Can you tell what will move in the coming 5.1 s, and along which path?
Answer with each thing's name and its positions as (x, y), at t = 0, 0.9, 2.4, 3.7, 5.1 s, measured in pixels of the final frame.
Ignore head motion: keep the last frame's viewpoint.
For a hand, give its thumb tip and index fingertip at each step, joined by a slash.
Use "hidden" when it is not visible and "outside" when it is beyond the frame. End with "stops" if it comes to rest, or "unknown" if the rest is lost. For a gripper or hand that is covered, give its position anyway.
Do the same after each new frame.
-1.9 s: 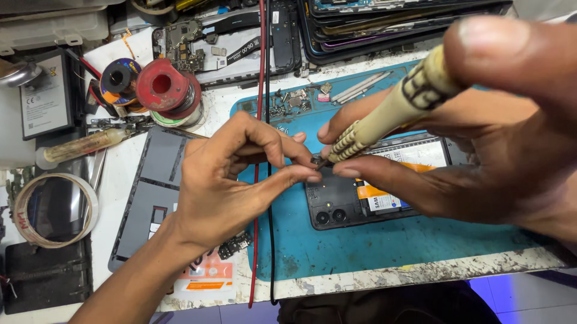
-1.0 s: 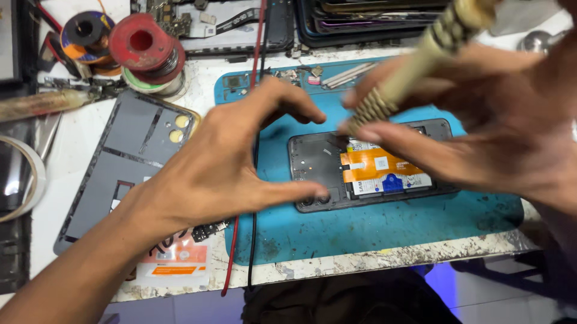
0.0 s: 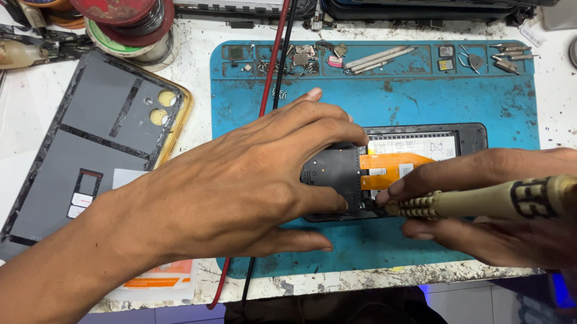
cream-handled screwdriver: (469, 201) (477, 182) (486, 212) (428, 186) (429, 211)
left hand: (318, 254)/(335, 213) (325, 241)/(333, 195) (342, 200)/(350, 186) (337, 233)/(365, 154) (334, 230)/(356, 152)
right hand: (406, 225)/(402, 195) (423, 206)/(419, 170) (440, 224)/(430, 180) (422, 217)/(402, 170) (472, 201)/(402, 195)

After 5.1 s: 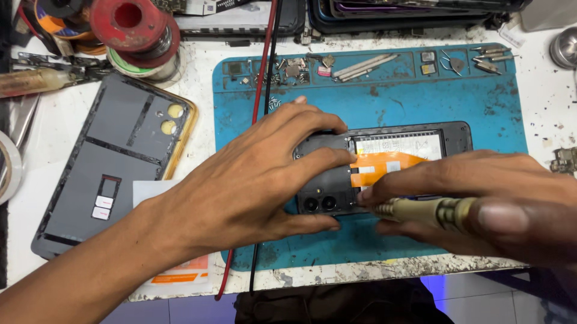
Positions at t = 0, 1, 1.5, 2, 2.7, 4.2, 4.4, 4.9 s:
cream-handled screwdriver: (417, 211) (402, 170) (397, 171) (411, 167) (408, 168) (401, 191) (387, 201) (387, 198)
left hand: (328, 231)/(343, 157) (394, 222)/(376, 152) (372, 206)/(378, 163) (361, 222)/(384, 180) (351, 243)/(368, 144) (279, 108)/(267, 88) (274, 111)/(267, 96) (274, 101)/(267, 83)
right hand: (452, 198)/(393, 197) (385, 200)/(457, 129) (389, 204)/(433, 142) (393, 183)/(410, 156) (396, 183)/(381, 171) (404, 210)/(392, 182) (389, 218)/(372, 198) (376, 225)/(396, 191)

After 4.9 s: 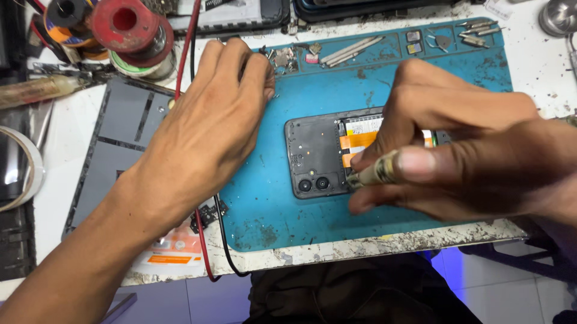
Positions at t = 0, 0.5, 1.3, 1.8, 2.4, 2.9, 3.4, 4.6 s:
cream-handled screwdriver: (372, 173) (365, 157) (448, 118) (444, 124) (454, 97) (436, 153) (436, 166) (389, 181)
left hand: (267, 93)/(259, 75) (286, 102)/(271, 67) (311, 160)/(279, 102) (317, 156)/(285, 103) (327, 182)/(310, 82) (311, 214)/(331, 97) (307, 211)/(327, 110) (308, 212)/(326, 114)
right hand: (368, 201)/(374, 161) (380, 195)/(371, 143) (398, 153)/(411, 118) (389, 159)/(395, 115) (405, 123)/(415, 86) (407, 173)/(398, 142) (406, 184)/(398, 143) (360, 208)/(341, 156)

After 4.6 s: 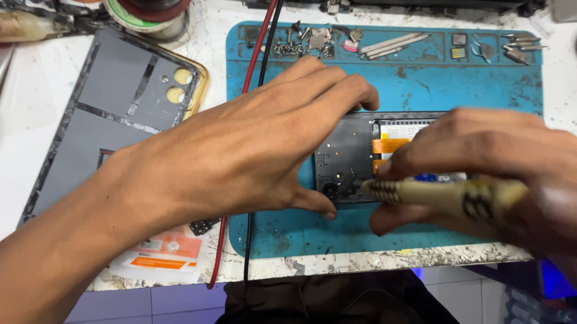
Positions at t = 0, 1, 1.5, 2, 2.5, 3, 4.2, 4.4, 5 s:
cream-handled screwdriver: (431, 194) (397, 158) (405, 164) (381, 156) (360, 177) (391, 147) (425, 18) (425, 25) (432, 24)
left hand: (326, 216)/(368, 110) (352, 184)/(343, 129) (291, 94)/(297, 84) (290, 82)/(291, 72) (303, 89)/(301, 59) (304, 98)/(305, 78) (292, 110)/(289, 70) (293, 97)/(285, 69) (303, 94)/(294, 54)
right hand: (388, 218)/(379, 160) (368, 194)/(388, 141) (382, 181)/(415, 148) (347, 192)/(378, 137) (360, 183)/(387, 130) (351, 167)/(428, 110) (387, 79)/outside (391, 83)/outside (397, 80)/outside

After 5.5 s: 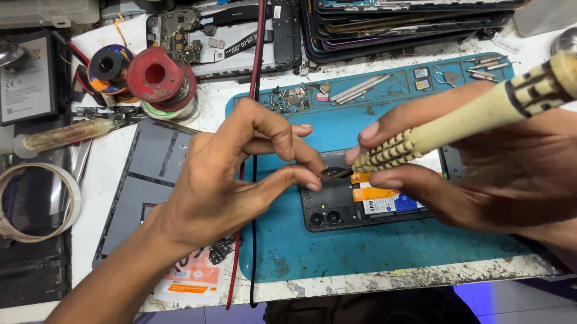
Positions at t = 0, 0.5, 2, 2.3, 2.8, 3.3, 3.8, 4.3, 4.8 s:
cream-handled screwdriver: (446, 131) (440, 153) (422, 169) (421, 132) (382, 181) (370, 204) (385, 236) (376, 221) (362, 225)
tiny screw: (320, 179) (318, 173) (311, 155) hidden hidden hidden hidden hidden hidden
left hand: (309, 170)/(283, 148) (307, 163)/(279, 141) (302, 144)/(266, 129) (316, 158)/(285, 126) (305, 228)/(324, 144) (311, 224)/(326, 142) (313, 223)/(326, 140) (321, 246)/(311, 228) (316, 229)/(313, 223)
right hand: (379, 170)/(392, 127) (388, 188)/(387, 145) (366, 180)/(352, 131) (380, 162)/(389, 120) (349, 204)/(336, 169) (389, 175)/(336, 195) (441, 251)/(378, 214) (419, 215)/(375, 207) (396, 233)/(354, 207)

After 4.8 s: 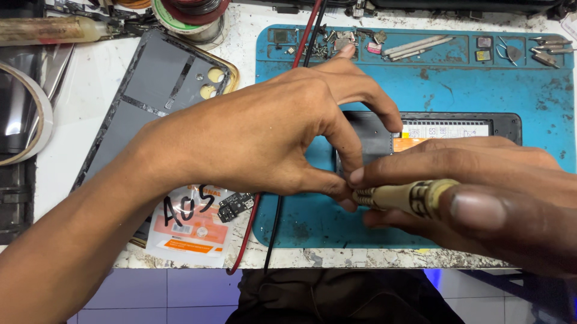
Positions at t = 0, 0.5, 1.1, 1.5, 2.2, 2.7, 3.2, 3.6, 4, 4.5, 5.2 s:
cream-handled screwdriver: (397, 197) (407, 178) (389, 178) (384, 186) (406, 182) (376, 168) (403, 176) (385, 169) (389, 180) (363, 179) (364, 187)
left hand: (343, 196)/(339, 189) (347, 195)/(343, 190) (335, 187)/(338, 186) (338, 180)/(343, 184) (341, 200)/(346, 196) (336, 190)/(353, 173) (307, 68)/(333, 62) (334, 99)/(339, 88) (337, 82)/(335, 71) (344, 91)/(350, 57) (341, 101)/(345, 58)
right hand: (449, 207)/(382, 179) (396, 194)/(432, 139) (390, 167)/(365, 135) (441, 173)/(390, 182) (403, 203)/(425, 165) (401, 190)/(392, 147) (383, 211)/(389, 167) (399, 192)/(402, 161) (378, 200)/(384, 169) (372, 204)/(383, 169) (374, 211)/(396, 173)

